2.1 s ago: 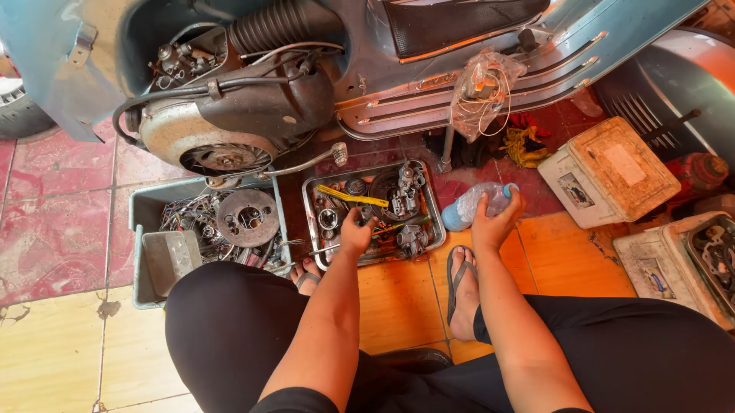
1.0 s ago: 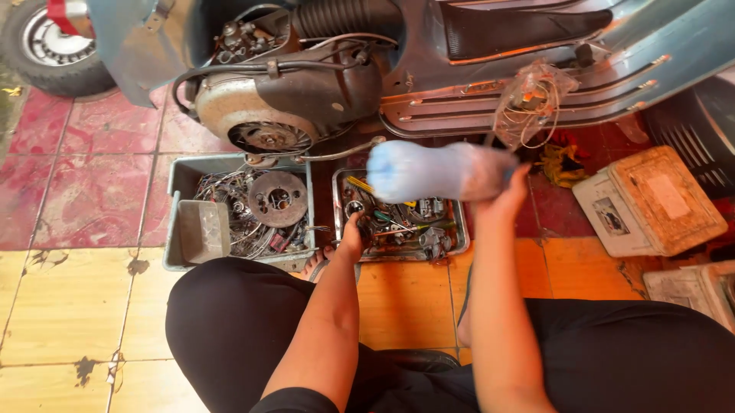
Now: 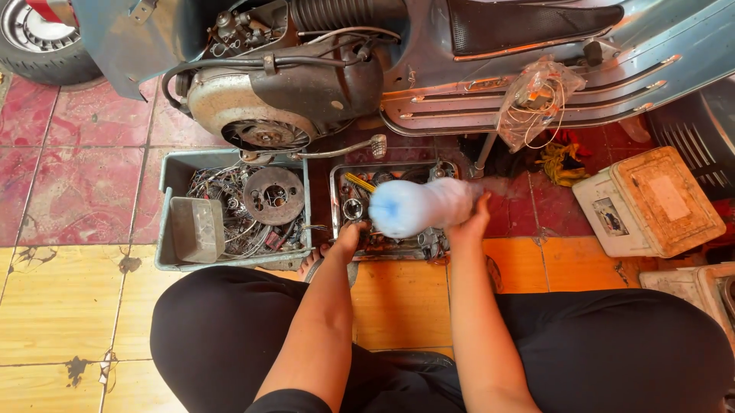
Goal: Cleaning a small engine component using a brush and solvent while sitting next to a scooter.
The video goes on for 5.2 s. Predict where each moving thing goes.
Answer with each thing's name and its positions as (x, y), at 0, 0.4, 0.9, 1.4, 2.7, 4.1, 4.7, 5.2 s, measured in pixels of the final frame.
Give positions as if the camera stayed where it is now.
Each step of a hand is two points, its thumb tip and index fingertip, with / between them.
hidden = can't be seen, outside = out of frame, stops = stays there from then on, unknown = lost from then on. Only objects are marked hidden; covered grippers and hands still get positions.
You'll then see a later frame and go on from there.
clear plastic bottle with blue cap: (423, 206) (415, 240) (397, 281) (399, 279) (401, 271) (387, 277) stops
small metal engine component: (362, 235) (362, 220) (373, 216) (373, 220) (373, 215) (362, 212) (363, 216) (364, 220)
left hand: (366, 227)/(357, 221) (374, 227)/(364, 215) (377, 223)/(371, 208) (368, 231)/(369, 210) (367, 232)/(371, 211) (353, 203)/(354, 208) (360, 201)/(364, 206) (361, 204)/(357, 210)
right hand: (489, 189)/(468, 181) (435, 180)/(440, 167) (372, 243)/(383, 233) (375, 236)/(385, 236) (373, 232)/(383, 237) (366, 276)/(378, 250) (367, 268)/(375, 262) (369, 265)/(376, 261)

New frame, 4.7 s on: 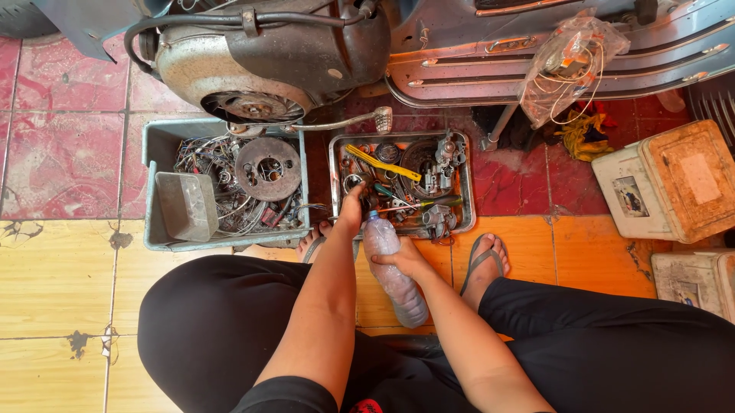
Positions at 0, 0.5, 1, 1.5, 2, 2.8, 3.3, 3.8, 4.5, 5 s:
left hand: (365, 183)/(369, 187) (366, 185)/(361, 190) (370, 187)/(363, 193) (369, 190)/(361, 195) (357, 192)/(360, 197) (371, 189)/(369, 195) (372, 190)/(370, 198) (357, 189)/(357, 199) (360, 195)/(365, 201) (362, 196)/(365, 202)

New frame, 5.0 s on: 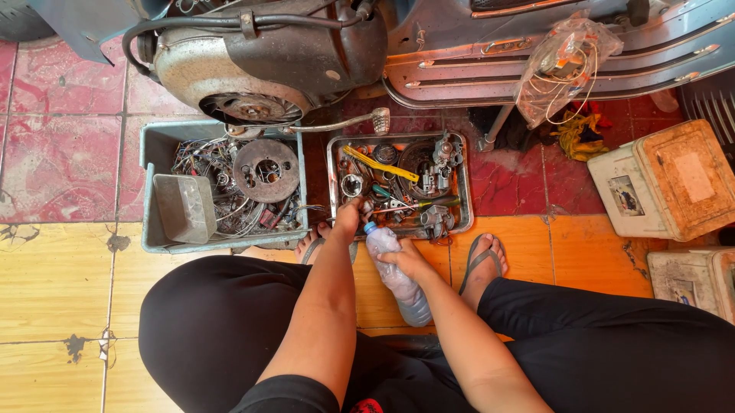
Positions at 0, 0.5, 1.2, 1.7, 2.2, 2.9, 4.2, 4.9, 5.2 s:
clear plastic bottle with blue cap: (396, 274) (395, 273) (517, 207) (535, 210) (544, 203) stops
yellow-handled wire brush: (380, 166) (380, 166) (380, 166) (380, 166) (380, 166) (382, 166) outside (561, 16) (551, 32)
small metal engine component: (365, 210) (372, 212) (379, 213) (367, 216) (361, 223) (365, 208) (462, 18) (465, 36) (486, 31)
left hand: (361, 198)/(364, 204) (372, 200)/(364, 203) (375, 206)/(385, 201) (363, 203)/(369, 202) (357, 202)/(346, 215) (358, 190)/(368, 202) (487, 28)/(474, 8) (484, 69)/(470, 35) (518, 45)/(475, 30)
right hand: (379, 257)/(385, 254) (371, 254)/(378, 251) (510, 185)/(524, 192) (522, 201)/(540, 213) (418, 193)/(426, 181) (405, 183)/(403, 166) (604, 33)/(599, 26) (581, 39)/(570, 32) (560, 44)/(553, 37)

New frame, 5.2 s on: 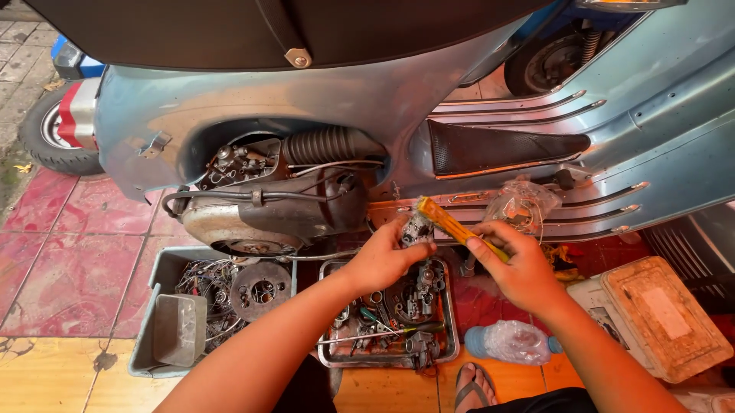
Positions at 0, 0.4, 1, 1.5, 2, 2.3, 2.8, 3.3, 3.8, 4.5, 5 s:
yellow-handled wire brush: (464, 233) (453, 237) (454, 243) (468, 233) (475, 211) (460, 211) (476, 215) (457, 218) (457, 228) (488, 226) (458, 207)
small metal engine component: (417, 231) (419, 241) (418, 245) (408, 231) (423, 238) (421, 240) (409, 228) (409, 230) (417, 259) (428, 225) (398, 210)
left hand: (435, 248)/(413, 224) (445, 258)/(421, 280) (437, 263)/(405, 291) (424, 250)/(407, 277) (437, 265)/(409, 231) (436, 267)/(408, 238) (409, 246)/(423, 228) (419, 250)/(423, 232) (413, 277)/(405, 288) (429, 236)/(438, 225) (401, 216)/(417, 227)
right hand: (471, 242)/(467, 234) (461, 244)/(459, 237) (460, 252)/(462, 247) (474, 242)/(478, 237) (442, 248)/(450, 246) (433, 245)/(439, 246) (456, 237)/(459, 244) (443, 254)/(444, 243) (445, 259)/(446, 249) (452, 227)/(452, 236) (465, 224)/(447, 230)

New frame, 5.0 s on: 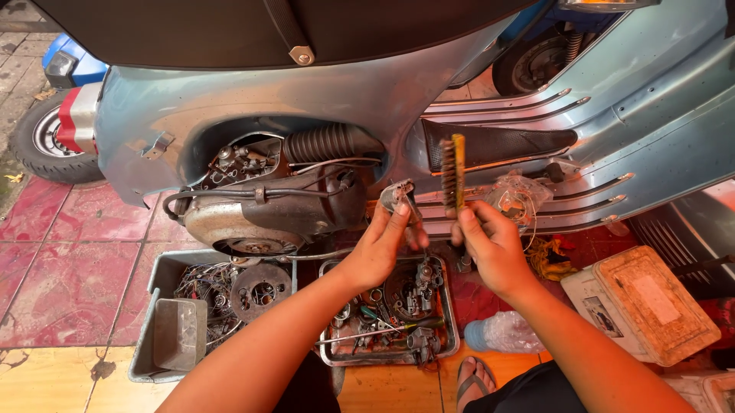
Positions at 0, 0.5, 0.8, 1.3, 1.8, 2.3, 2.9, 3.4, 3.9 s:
yellow-handled wire brush: (458, 193) (439, 222) (435, 226) (453, 213) (457, 216) (440, 232) (442, 232) (456, 219) (473, 215)
small metal engine component: (400, 200) (402, 216) (398, 216) (395, 212) (399, 216) (405, 219) (403, 217) (401, 220) (413, 224)
left hand: (404, 205)/(419, 216) (422, 235)/(410, 219) (422, 241)/(413, 240) (414, 236)/(408, 237) (420, 235)/(408, 242) (417, 244)/(419, 250) (414, 246)/(414, 239) (417, 244)/(413, 245) (428, 247)/(423, 226)
right hand: (465, 210)/(447, 218) (439, 232)/(436, 209) (445, 243)/(436, 234) (459, 226)/(461, 214) (460, 231)/(459, 221) (442, 240)/(438, 234) (445, 243)/(441, 239) (455, 229)/(453, 221) (441, 243)/(439, 232)

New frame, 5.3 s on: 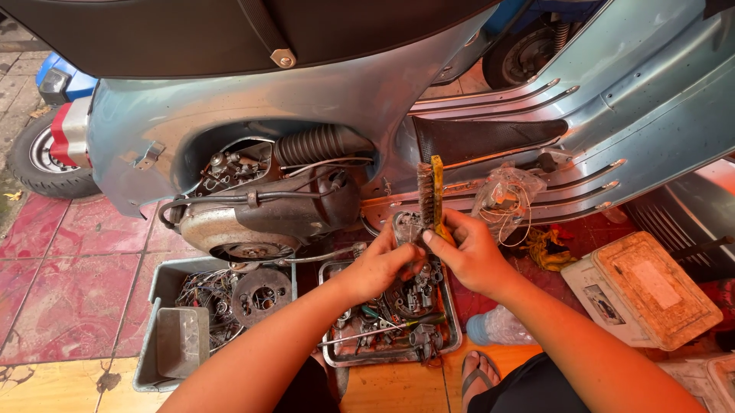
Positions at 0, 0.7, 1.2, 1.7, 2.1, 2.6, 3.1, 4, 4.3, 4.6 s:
yellow-handled wire brush: (435, 211) (435, 201) (431, 220) (445, 213) (438, 216) (436, 225) (441, 219) (458, 219) (452, 210) (420, 225)
small metal engine component: (408, 228) (386, 213) (387, 215) (384, 211) (387, 213) (394, 218) (390, 218) (405, 232) (396, 222) (391, 228)
left hand: (424, 253)/(419, 233) (400, 235)/(399, 225) (411, 239)/(409, 224) (406, 232)/(399, 225) (409, 240)/(399, 227) (417, 243)/(408, 229) (413, 241)/(405, 225) (409, 254)/(392, 219) (402, 244)/(383, 218) (402, 241)/(378, 218)
right hand: (421, 230)/(422, 231) (429, 220)/(428, 222) (435, 226)/(436, 228) (447, 225)/(451, 223) (443, 227)/(444, 226) (440, 228)/(437, 228) (448, 226)/(444, 220) (459, 229)/(456, 216) (464, 219)/(468, 206) (437, 240)/(428, 218)

